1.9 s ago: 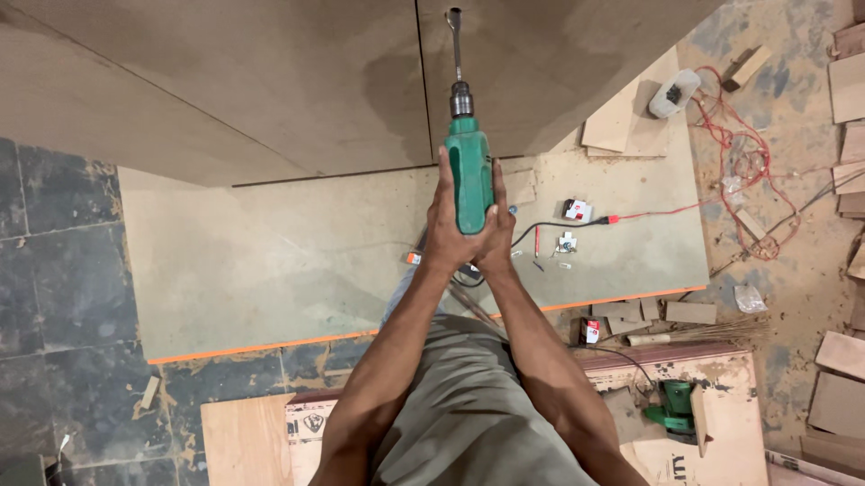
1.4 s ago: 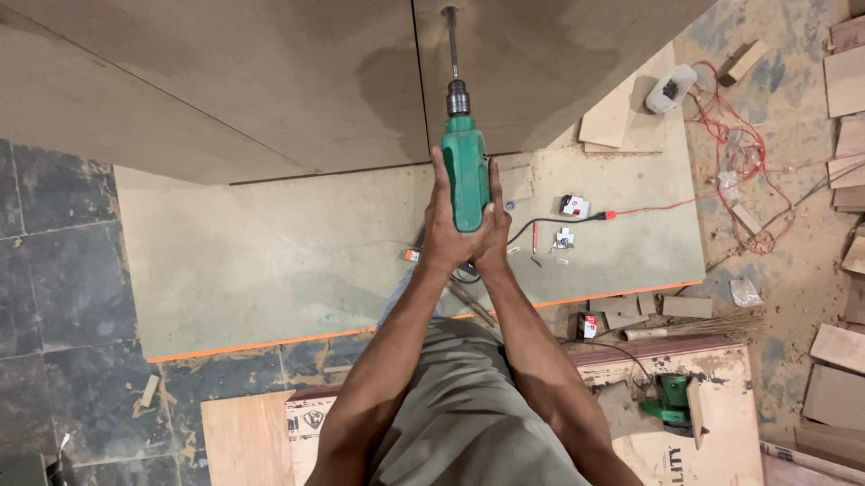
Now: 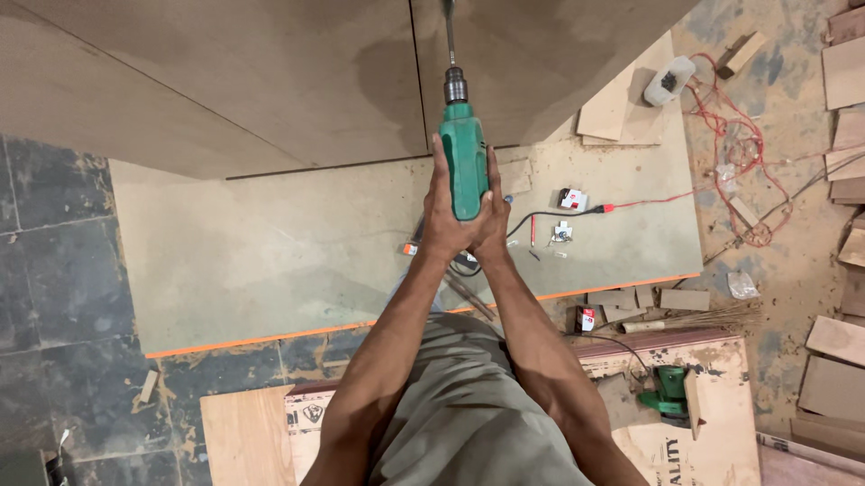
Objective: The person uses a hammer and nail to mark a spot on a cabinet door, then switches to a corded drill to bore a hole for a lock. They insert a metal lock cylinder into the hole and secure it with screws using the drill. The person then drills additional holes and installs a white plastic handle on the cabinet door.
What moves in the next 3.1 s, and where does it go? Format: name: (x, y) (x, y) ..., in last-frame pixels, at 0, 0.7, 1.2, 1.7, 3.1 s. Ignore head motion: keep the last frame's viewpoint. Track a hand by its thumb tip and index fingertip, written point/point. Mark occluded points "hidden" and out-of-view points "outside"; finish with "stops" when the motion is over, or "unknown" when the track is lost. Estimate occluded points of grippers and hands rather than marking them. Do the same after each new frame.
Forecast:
green corded drill: (464, 154) (465, 150) (466, 151) (468, 150) (460, 112)
left hand: (490, 195)/(431, 136) (491, 191)/(434, 132) (493, 190)/(436, 132) (494, 191)/(439, 131) (480, 96)/(461, 93)
right hand: (453, 198)/(495, 149) (454, 194)/(495, 145) (447, 201)/(495, 146) (452, 199)/(498, 145) (452, 174)/(493, 113)

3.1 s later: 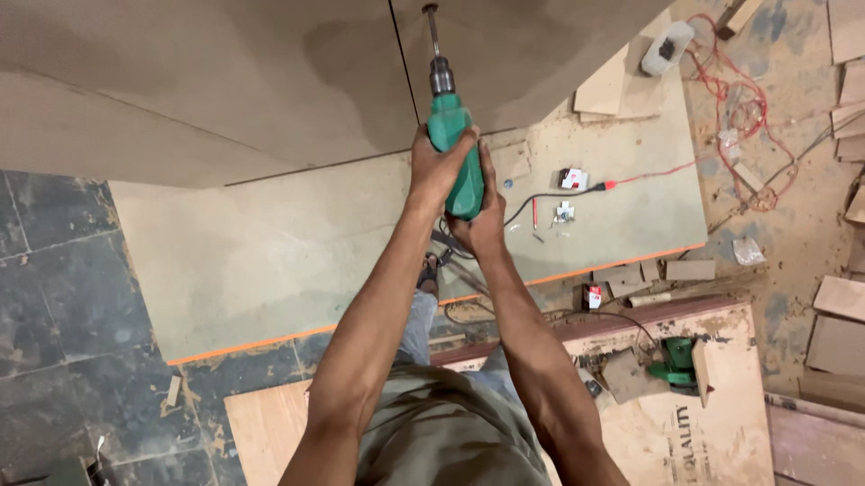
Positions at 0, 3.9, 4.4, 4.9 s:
green corded drill: (454, 146) (469, 168) (512, 203) (544, 320)
brown hinged cabinet door: (511, 59) (511, 59) (511, 59) (547, 118)
right hand: (451, 204)/(487, 145) (471, 219)/(495, 165) (508, 259)/(517, 228) (530, 358)/(531, 331)

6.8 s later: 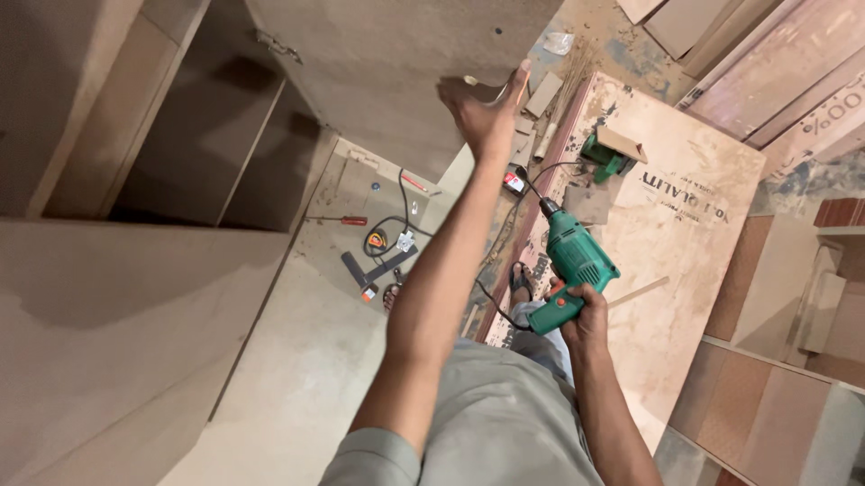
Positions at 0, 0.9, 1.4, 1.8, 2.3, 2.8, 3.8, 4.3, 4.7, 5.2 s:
green corded drill: (577, 254) (573, 260) (575, 256) (539, 256) (391, 343) (289, 474) (306, 364) (297, 338) (294, 321) (306, 299)
brown hinged cabinet door: (406, 70) (396, 69) (343, 190) stops
metal cylinder lock: (406, 242) (406, 242) (406, 242) (406, 242) (406, 242) (406, 242) (406, 242) (379, 247) (381, 238) (271, 304)
left hand: (527, 68)/(476, 78) (526, 52)/(475, 60) (492, 142)/(480, 146) (468, 221)/(474, 235) (318, 313)/(333, 306) outside/(225, 458) (291, 326)/(286, 334) (315, 308)/(307, 305) (311, 283)/(314, 275) (276, 327)/(257, 317)
right hand: (572, 290)/(560, 269) (567, 295)/(558, 278) (571, 288)/(555, 269) (543, 294)/(533, 267) (438, 364)/(394, 325) (360, 471)/(306, 430) (334, 368)/(321, 332) (380, 255)/(387, 242) (371, 238)/(380, 233) (264, 303)/(264, 282)

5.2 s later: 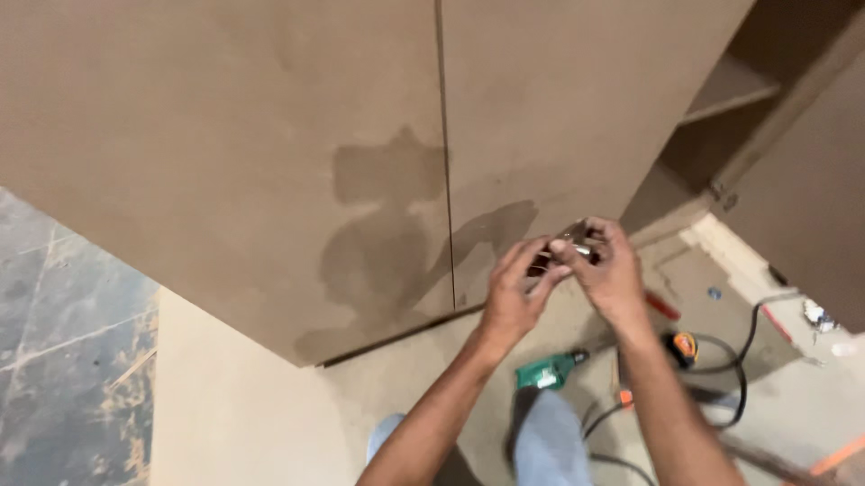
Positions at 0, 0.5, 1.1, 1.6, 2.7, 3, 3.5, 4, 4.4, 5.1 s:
metal cylinder lock: (576, 246) (394, 97) (386, 120) (402, 146) (397, 156) (404, 158) (409, 163) (393, 163) (388, 156) (389, 122)
left hand: (567, 270)/(556, 238) (334, 118)/(327, 102) (332, 108)/(320, 101) (349, 103)/(334, 94) (345, 109)/(330, 97) (343, 110)/(325, 99) (344, 114)/(326, 102) (345, 118)/(328, 109) (342, 120)/(327, 111) (334, 111)/(319, 101)
right hand: (561, 247)/(577, 229) (395, 107)/(436, 54) (399, 96)/(425, 68) (411, 94)/(437, 73) (408, 99)/(430, 79) (405, 100)/(427, 82) (404, 104)/(427, 86) (405, 110)/(427, 91) (406, 111)/(429, 94) (399, 97)/(424, 80)

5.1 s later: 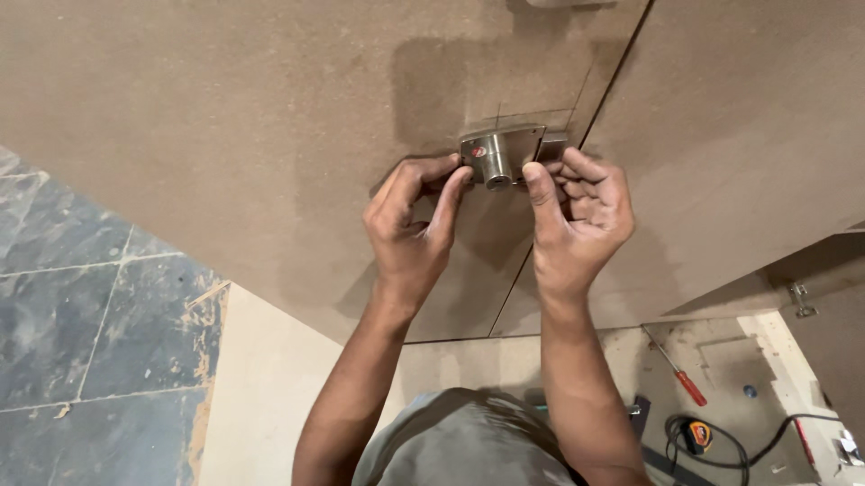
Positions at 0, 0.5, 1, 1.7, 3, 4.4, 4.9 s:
metal cylinder lock: (499, 155) (496, 157) (492, 159) (453, 156) (507, 107) stops
left hand: (464, 172)/(453, 161) (464, 173)/(453, 162) (459, 174)/(448, 164) (424, 171)/(412, 162) (475, 122)/(465, 110) stops
right hand: (534, 168)/(566, 156) (533, 169)/(560, 154) (528, 171)/(556, 158) (492, 170)/(517, 156) (540, 116)/(566, 104) (535, 118)/(558, 106) (535, 119)/(558, 108)

